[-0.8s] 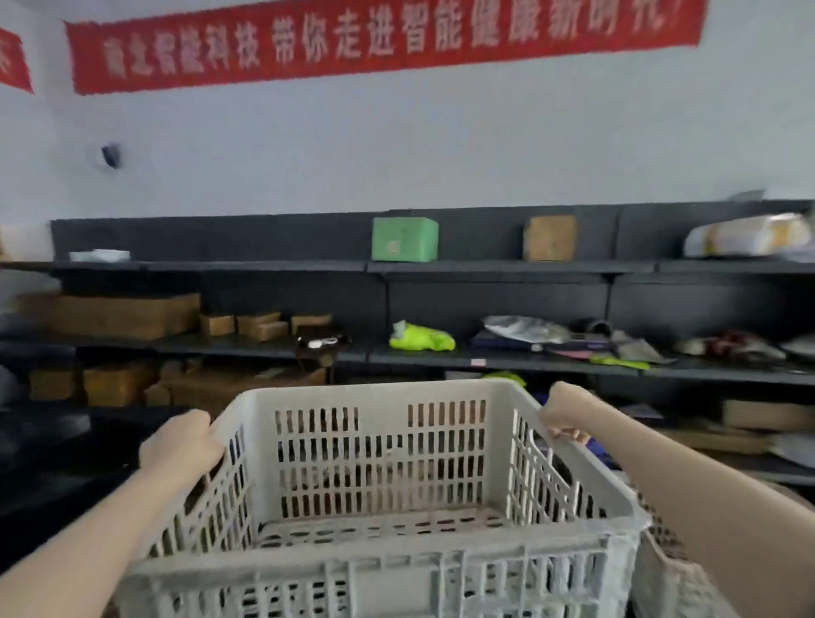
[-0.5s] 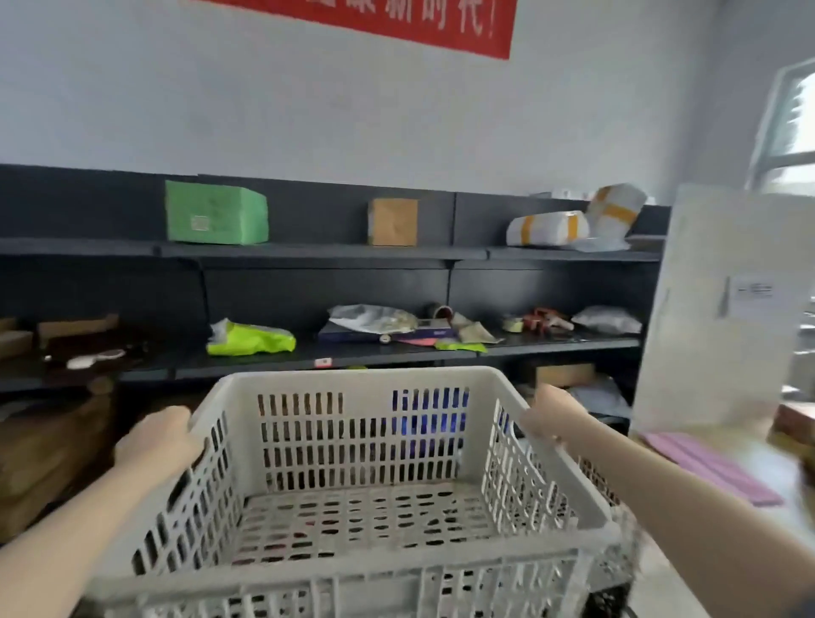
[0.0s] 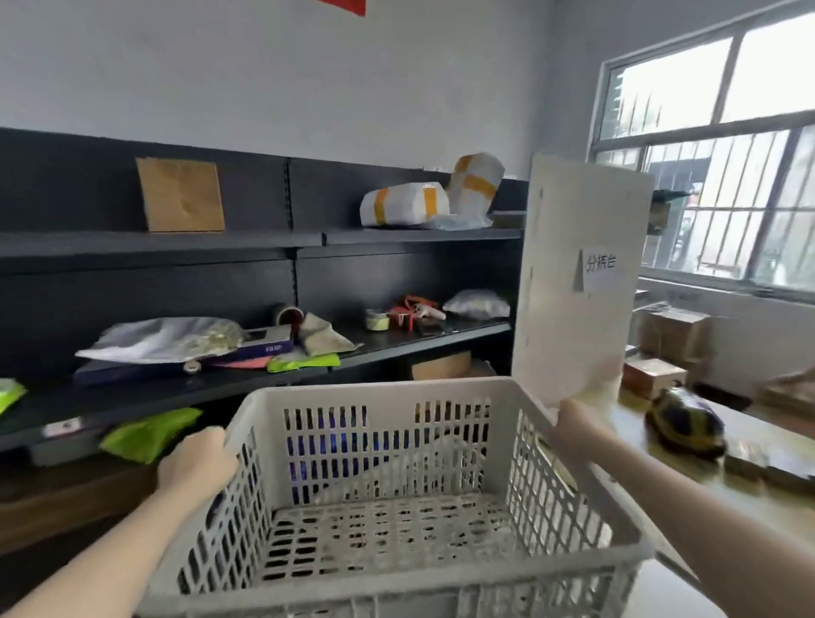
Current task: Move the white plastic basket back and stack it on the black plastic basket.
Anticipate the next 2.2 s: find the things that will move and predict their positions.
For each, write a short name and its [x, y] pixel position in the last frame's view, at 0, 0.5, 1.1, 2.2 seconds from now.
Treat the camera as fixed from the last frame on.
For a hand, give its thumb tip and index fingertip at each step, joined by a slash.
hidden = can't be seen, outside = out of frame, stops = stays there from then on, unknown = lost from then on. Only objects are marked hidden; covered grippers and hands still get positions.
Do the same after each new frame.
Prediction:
white plastic basket: [392, 503] [442, 434] [442, 432] [442, 441]
left hand: [224, 444]/[225, 453] [326, 414]/[322, 418] [334, 425]/[327, 428] [325, 434]/[315, 429]
right hand: [548, 421]/[558, 434] [529, 377]/[533, 382] [503, 370]/[503, 374] [495, 376]/[492, 374]

